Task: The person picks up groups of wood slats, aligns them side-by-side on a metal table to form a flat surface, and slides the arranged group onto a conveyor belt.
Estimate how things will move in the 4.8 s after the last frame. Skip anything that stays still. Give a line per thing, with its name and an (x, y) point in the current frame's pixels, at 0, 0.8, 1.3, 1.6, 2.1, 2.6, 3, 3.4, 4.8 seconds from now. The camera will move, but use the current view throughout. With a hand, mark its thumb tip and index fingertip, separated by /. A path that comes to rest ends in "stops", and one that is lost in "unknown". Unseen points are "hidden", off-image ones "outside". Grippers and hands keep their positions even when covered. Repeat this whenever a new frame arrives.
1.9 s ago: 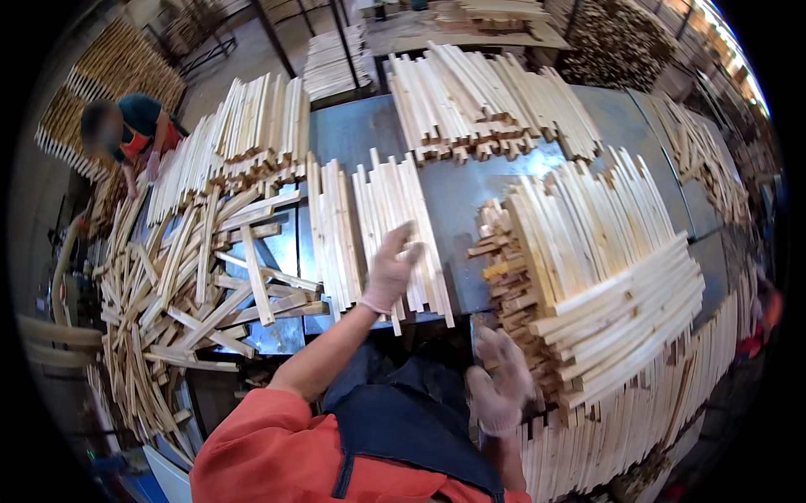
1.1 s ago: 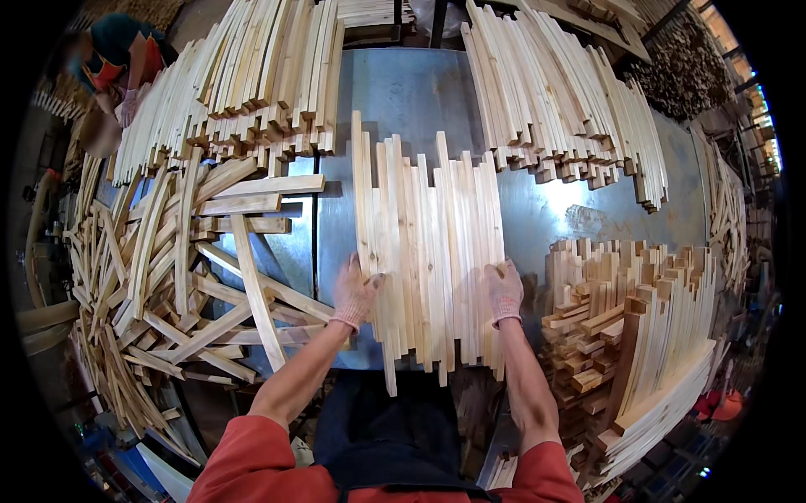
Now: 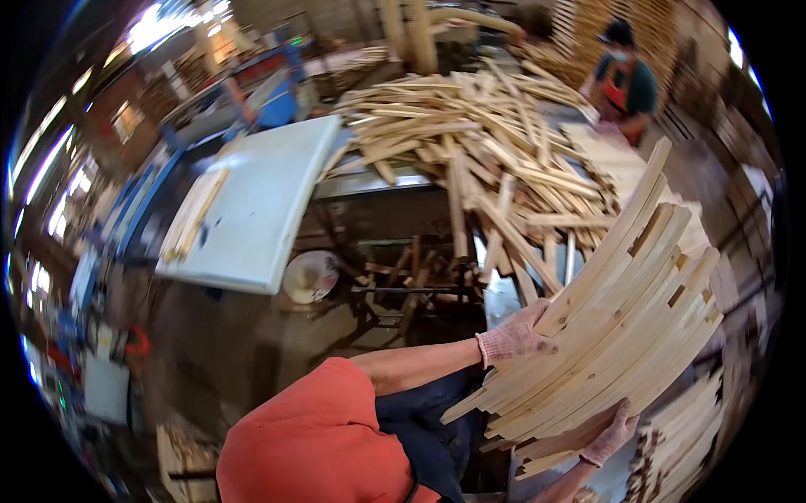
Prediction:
bundle of pale wood slats: (601, 334) (281, 299) (257, 299) (257, 264) (262, 255) (227, 243) (193, 249) (167, 250) hidden
small bundle of pale wood slats: (194, 216) (194, 216) (194, 216) (194, 216) (194, 216) (168, 232) (150, 242) (124, 235) hidden
left hand: (556, 351)/(556, 314) (232, 303)/(240, 292) (222, 281)/(229, 283) (225, 243)/(230, 248) (205, 241)/(206, 238) (186, 246)/(181, 241) (166, 247)/(163, 247) (151, 251)/(147, 249) (229, 352)/(235, 357)
right hand: (629, 402)/(630, 397) (310, 302)/(322, 293) (273, 290)/(291, 286) (272, 250)/(289, 249) (268, 230)/(285, 232) (254, 228)/(273, 236) (210, 236)/(221, 241) (175, 243)/(184, 245) (214, 444)/(209, 442)

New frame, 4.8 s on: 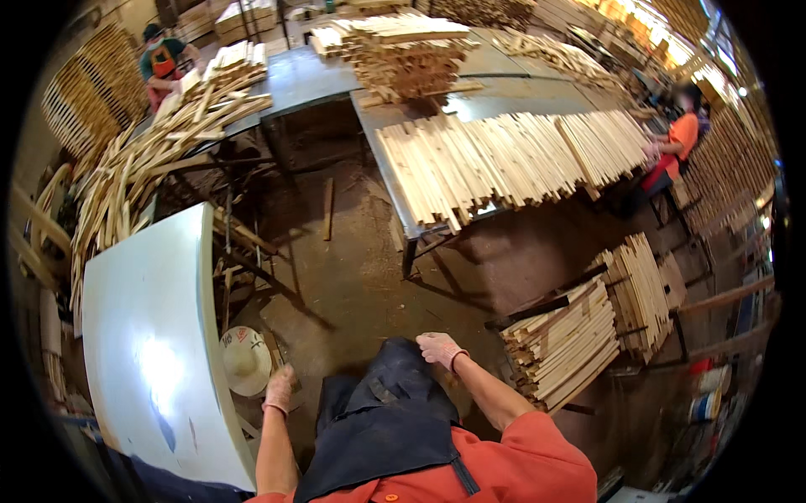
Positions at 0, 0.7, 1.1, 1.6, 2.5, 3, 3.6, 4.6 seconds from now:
wide bundle of pale wood slats: (435, 170) (435, 170) (435, 170) (436, 165) (424, 171) (422, 183) (398, 172) (171, 378)
long narrow wood slat: hidden hidden hidden (451, 154) (447, 158) (452, 168) (439, 131) (129, 314)
left hand: (289, 380)/(292, 373) (302, 286)/(304, 295) (355, 219)/(353, 226) (377, 189)/(378, 200) (384, 199)/(380, 206) (382, 213)/(380, 219) (362, 212)/(354, 203) (175, 430)/(185, 430)
right hand: (418, 339)/(421, 344) (459, 315)/(461, 310) (488, 231)/(502, 236) (509, 226)/(511, 228) (471, 197)/(474, 198) (476, 219)/(478, 219) (474, 203)/(473, 200) (176, 283)/(177, 279)

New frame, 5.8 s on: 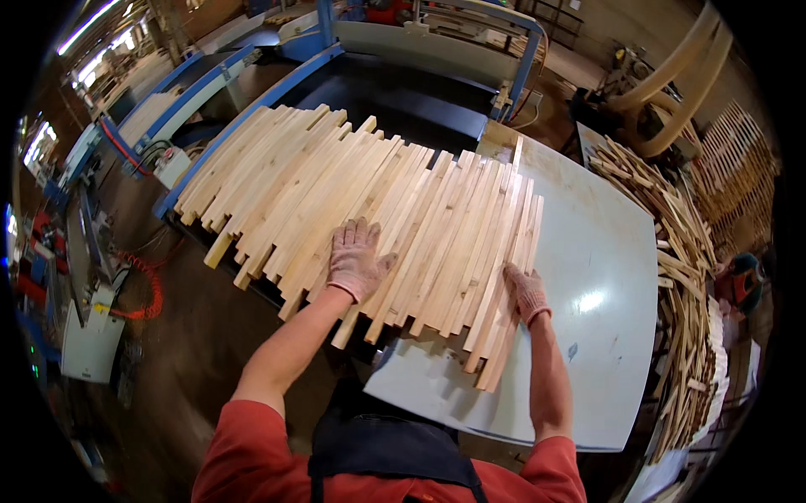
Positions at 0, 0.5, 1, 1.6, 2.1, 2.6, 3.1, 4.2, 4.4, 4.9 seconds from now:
wide bundle of pale wood slats: (453, 251) (455, 250) (469, 257) (510, 270) (507, 262) (507, 262) (507, 262) (507, 262) (507, 262) (503, 272)
long narrow wood slat: (501, 226) (495, 220) (502, 231) (522, 234) (522, 235) (522, 235) (522, 235) (522, 235) (522, 235) (523, 243)
left hand: (393, 257)/(375, 224) (408, 274)/(409, 247) (403, 277)/(404, 250) (387, 270)/(386, 241) (204, 222)/(196, 205) (177, 179)/(166, 162) (173, 181)/(165, 162) (270, 274)/(284, 266) (306, 282)/(320, 273) (447, 275)/(438, 242)
right hand: (512, 266)/(516, 269) (462, 249)/(495, 227) (441, 222)/(457, 201) (464, 230)/(484, 209) (455, 227)/(474, 207) (435, 261)/(446, 251) (420, 260)/(443, 249) (411, 274)/(433, 260) (465, 327)/(492, 313) (539, 343)/(556, 331)

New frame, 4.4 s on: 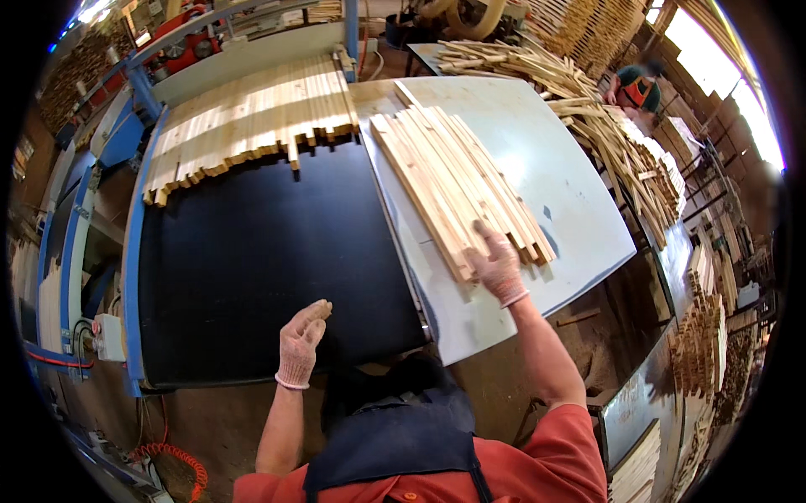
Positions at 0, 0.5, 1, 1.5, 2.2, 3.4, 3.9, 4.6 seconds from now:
wide bundle of pale wood slats: (456, 186) (457, 192) (457, 202) (457, 191) (461, 190) (451, 205) (449, 212) (446, 201)
long narrow wood slat: (453, 157) (457, 160) (461, 163) (444, 167) (485, 130) (419, 241) (405, 238) (493, 261)
left hand: (320, 320)/(322, 303) (416, 226)/(389, 207) (426, 232)/(397, 207) (463, 237)/(435, 215) (508, 180)/(468, 153) (426, 223)/(405, 221) (414, 227)/(398, 215) (551, 352)/(555, 339)
right hand: (468, 249)/(477, 224) (521, 222)/(522, 207) (507, 210)/(505, 199) (420, 112)/(424, 105) (456, 27)/(459, 11) (495, 194)/(494, 196) (520, 230)/(518, 222) (494, 424)/(491, 427)

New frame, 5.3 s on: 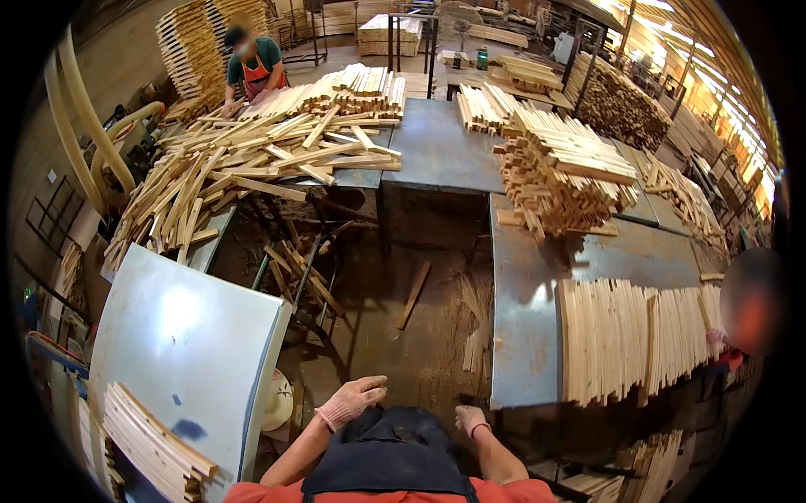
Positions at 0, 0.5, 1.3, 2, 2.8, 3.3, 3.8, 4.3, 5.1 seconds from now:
single flat wood slat: (363, 138) (363, 138) (363, 136) (358, 143) (355, 157) stops
bundle of pale and yellow-streaked slats: (365, 82) (365, 82) (365, 82) (365, 82) (365, 82) (365, 82) (365, 82) (380, 88) (413, 96)
left hand: (381, 389)/(382, 380) (373, 275)/(371, 271) (359, 159)/(360, 168) (323, 162)/(324, 167) (368, 166)/(368, 171) (355, 141)/(354, 145) (334, 98)/(321, 91) (363, 94)/(354, 83) (392, 107)/(387, 93)
right hand: (455, 409)/(457, 413) (465, 339)/(468, 341) (462, 227)/(463, 230) (435, 187)/(436, 188) (420, 164)/(419, 167) (403, 135)/(404, 138) (379, 101)/(389, 91) (397, 106)/(408, 95) (424, 125)/(437, 113)

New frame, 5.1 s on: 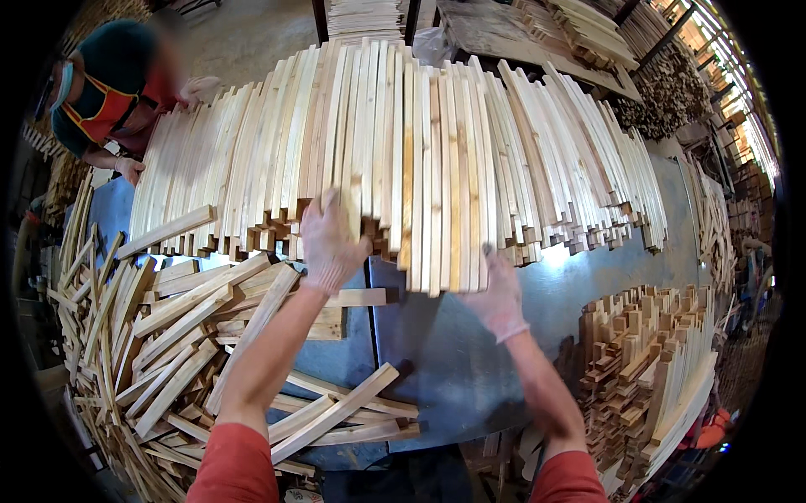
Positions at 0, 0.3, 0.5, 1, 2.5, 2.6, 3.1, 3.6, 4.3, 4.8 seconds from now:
bundle of pale and yellow-streaked slats: (416, 176) (423, 200) (398, 200) (401, 249) (709, 393) (697, 390) (674, 389) (674, 391) (683, 389) (704, 403)
left hand: (360, 237)/(335, 190) (339, 306)/(314, 260) (311, 238)/(297, 211) (321, 282)/(314, 246) (719, 396)/(729, 338) (704, 382)/(713, 336) (682, 363)/(681, 318) (687, 361)/(694, 321) (682, 408)/(678, 388) (703, 423)/(707, 399)
right hand: (457, 290)/(489, 240) (465, 298)/(484, 266) (461, 246)/(470, 232) (450, 295)/(456, 277) (698, 440)/(701, 429) (687, 437)/(687, 431) (669, 430)/(656, 433) (677, 428)/(665, 431) (681, 420)/(686, 419) (716, 408)/(728, 396)

